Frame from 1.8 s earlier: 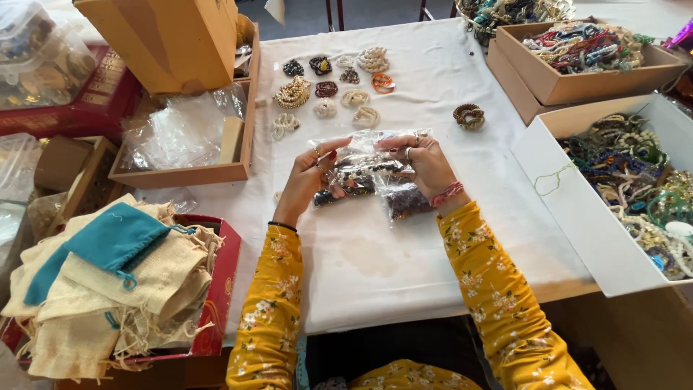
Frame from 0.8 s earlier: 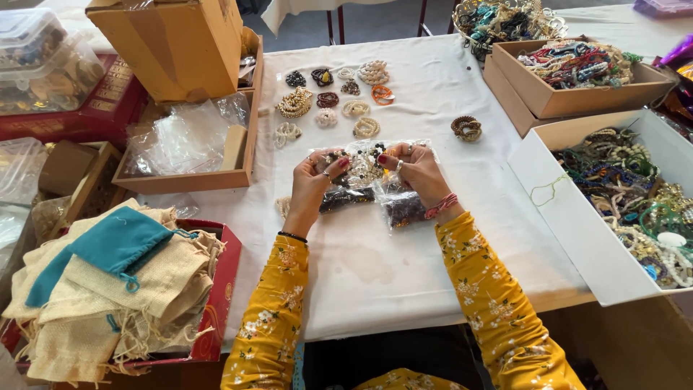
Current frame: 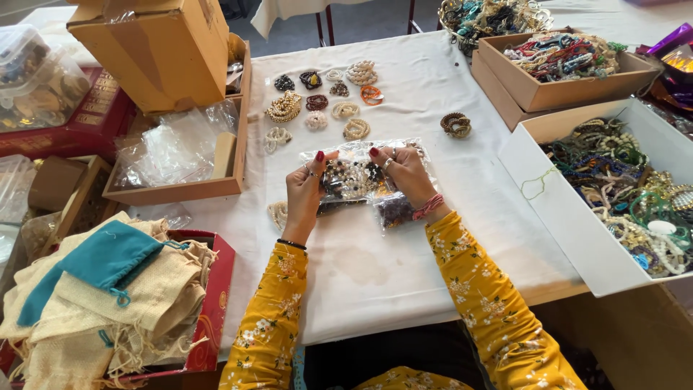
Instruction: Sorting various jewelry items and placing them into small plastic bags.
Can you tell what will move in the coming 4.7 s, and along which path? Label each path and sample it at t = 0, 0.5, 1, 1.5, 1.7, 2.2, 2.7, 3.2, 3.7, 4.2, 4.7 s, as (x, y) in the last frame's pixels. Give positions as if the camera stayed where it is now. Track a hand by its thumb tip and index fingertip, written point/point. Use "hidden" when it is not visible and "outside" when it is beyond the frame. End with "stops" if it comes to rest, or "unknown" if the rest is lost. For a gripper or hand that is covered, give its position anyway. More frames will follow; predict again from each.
clear bag of black and white beads: (351, 175) (356, 176) (351, 169) (340, 166) (341, 151) (361, 72) (390, 98) (394, 98) (390, 86) (367, 111) (367, 111)
left hand: (321, 157)/(336, 156) (321, 161)/(335, 170) (319, 160)/(329, 171) (305, 153)/(320, 167) (303, 141)/(306, 158) (337, 67)/(345, 77) (369, 96)/(366, 93) (390, 112)/(394, 105) (376, 103)/(371, 87) (409, 192)/(402, 165) (400, 186)/(377, 151)
right hand: (374, 152)/(376, 170) (380, 153)/(376, 164) (374, 144)/(368, 164) (364, 140)/(358, 155) (382, 124)/(365, 136) (447, 106)/(433, 118) (446, 115)/(435, 126) (447, 118)/(434, 130) (444, 106)/(434, 120) (402, 142)/(402, 132) (388, 152)/(380, 137)

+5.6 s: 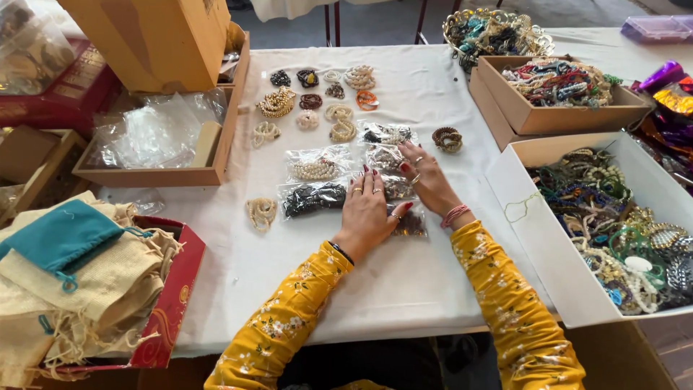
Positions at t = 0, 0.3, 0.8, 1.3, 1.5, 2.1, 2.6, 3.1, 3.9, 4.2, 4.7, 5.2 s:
left hand: (407, 204)/(374, 171) (350, 169)/(332, 151) (338, 173)/(307, 149) (338, 173)/(312, 148) (335, 174)/(313, 147) (327, 182)/(303, 180) (327, 183)/(306, 178) (327, 183)/(306, 178) (327, 184)/(306, 178) (327, 184)/(307, 178) (327, 183)/(308, 177) (314, 164)/(298, 163)
right hand: (399, 169)/(396, 148) (395, 190)/(390, 170) (382, 194)/(377, 167) (394, 186)/(390, 164) (392, 189)/(389, 169) (390, 198)/(374, 183) (375, 194)/(371, 182) (407, 183)/(416, 184) (414, 186)/(419, 175) (414, 175)/(418, 171) (381, 211)/(381, 190) (376, 215)/(380, 205)

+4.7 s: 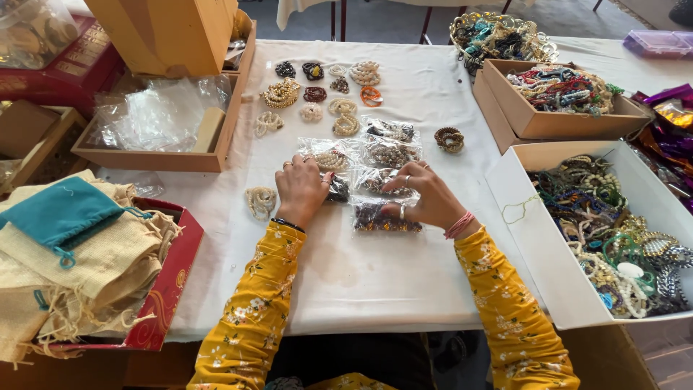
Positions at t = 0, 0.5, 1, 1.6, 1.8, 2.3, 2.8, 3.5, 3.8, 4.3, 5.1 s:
small zip bag with red seal: hidden hidden hidden (139, 102) (171, 60) (377, 159) (347, 156) (336, 155) (347, 158) (345, 161) (356, 179)
left hand: (330, 177)/(311, 170) (318, 157)/(302, 155) (188, 116)/(146, 108) (162, 103)/(153, 99) (197, 78)/(200, 76) (363, 171)/(365, 167) (366, 178)/(364, 176) (366, 171)/(361, 177) (365, 172)/(357, 179) (387, 218)/(389, 174) (371, 199)/(360, 151)
right hand: (384, 206)/(384, 185) (378, 209)/(383, 200) (394, 187)/(397, 184) (380, 174)/(382, 171) (358, 171)/(361, 170) (372, 168)/(372, 167) (368, 166)/(376, 161) (374, 170)/(368, 164) (378, 170)/(376, 163) (366, 197)/(353, 165) (380, 182)/(371, 174)

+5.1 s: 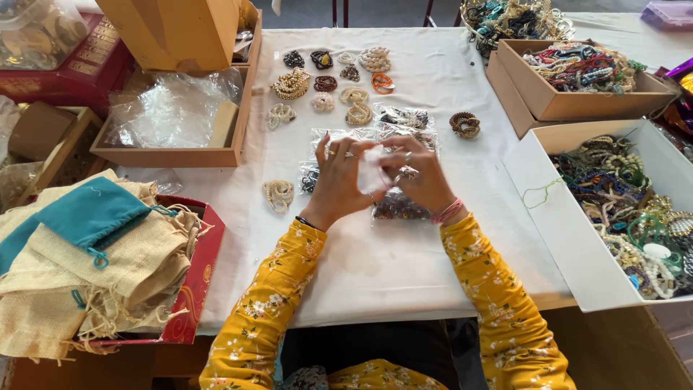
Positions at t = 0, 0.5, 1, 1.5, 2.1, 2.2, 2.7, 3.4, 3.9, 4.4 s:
small zip bag with red seal: (368, 170) (365, 162) (363, 158) (371, 166) (375, 197) (373, 198) (367, 188) (377, 179) (380, 170) (373, 159)
coiled brown bead strand: (465, 125) (461, 123) (422, 115) (390, 163) (388, 180) (384, 179) (370, 175) (375, 186) (380, 184) (373, 173)
left hand: (385, 190)/(372, 142) (381, 190)/(365, 136) (379, 181)/(354, 130) (396, 193)/(375, 136) (372, 169)/(381, 175) (368, 163)/(379, 171) (353, 149)/(368, 154) (382, 183)/(379, 157) (372, 161)/(376, 164) (350, 143)/(367, 140)
right hand: (392, 173)/(383, 165) (451, 142)/(466, 117) (429, 135)/(429, 124) (385, 175)/(384, 153) (409, 172)/(398, 150) (401, 173)/(396, 153) (391, 162)/(382, 154) (396, 155)/(387, 159) (403, 148)/(401, 131) (400, 152)/(412, 121)

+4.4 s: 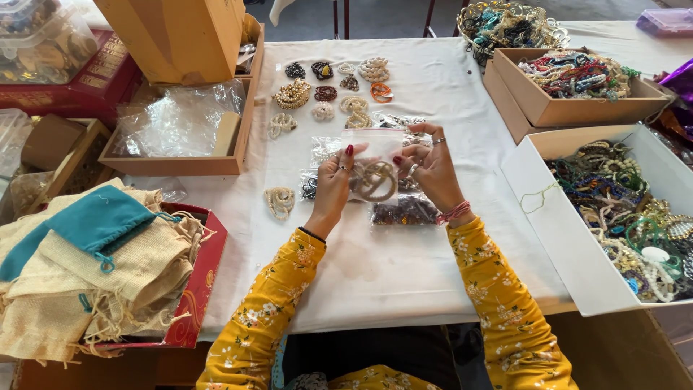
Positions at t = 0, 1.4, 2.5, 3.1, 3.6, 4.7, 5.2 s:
small zip bag with red seal: (372, 166) (377, 162) (339, 216) (345, 212) stops
coiled brown bead strand: (372, 180) (377, 175) (338, 221) (345, 214) stops
clear cellophane bag: hidden hidden hidden hidden (195, 113) (358, 154) (361, 162)
left hand: (351, 151)/(367, 148) (367, 173)/(366, 142) (325, 200)/(323, 198) (242, 139)/(208, 124) (258, 110)/(231, 100) (325, 159)/(315, 110) (361, 165)/(337, 145)
right hand: (399, 158)/(412, 128) (392, 168)/(385, 151) (383, 182)/(382, 176) (385, 183)/(384, 177) (385, 185)/(384, 181) (400, 155)/(390, 154) (385, 169)/(390, 169)

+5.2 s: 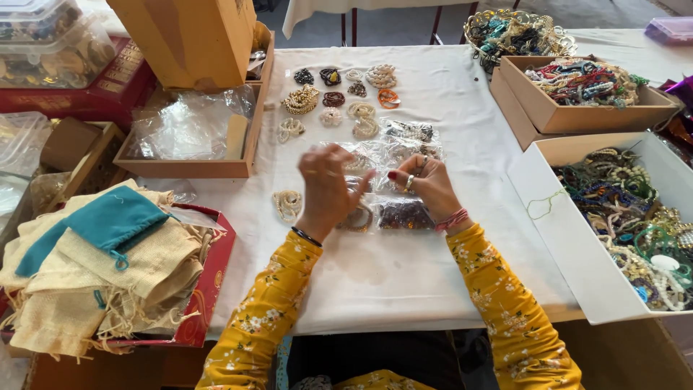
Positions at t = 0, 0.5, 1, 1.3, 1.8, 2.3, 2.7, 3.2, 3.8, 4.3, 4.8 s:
clear cellophane bag: (370, 168) (376, 175) (374, 177) (377, 180) (381, 191) (382, 192) (381, 194) (367, 187) (376, 196) (425, 227) (362, 170)
chunky white bead necklace: (381, 76) (381, 76) (381, 76) (381, 76) (381, 76) (381, 76) (381, 76) (381, 76) (381, 76) (453, 93) (472, 19)
left hand: (370, 171)/(347, 151) (374, 173)/(372, 166) (368, 171)/(361, 171) (388, 187)/(379, 180) (401, 235)/(406, 166) (395, 232)/(405, 161) (385, 211)/(403, 161) (378, 202)/(375, 136) (401, 217)/(367, 162) (449, 255)/(420, 204) (392, 177)/(359, 130)
right hand: (393, 175)/(399, 175) (398, 173)/(409, 163) (405, 180)/(392, 171) (387, 194)/(381, 172) (399, 194)/(380, 180) (378, 217)/(376, 165) (377, 215)/(375, 176) (394, 197)/(375, 175) (438, 100)/(444, 83) (454, 102)/(450, 91) (491, 36)/(494, 17)

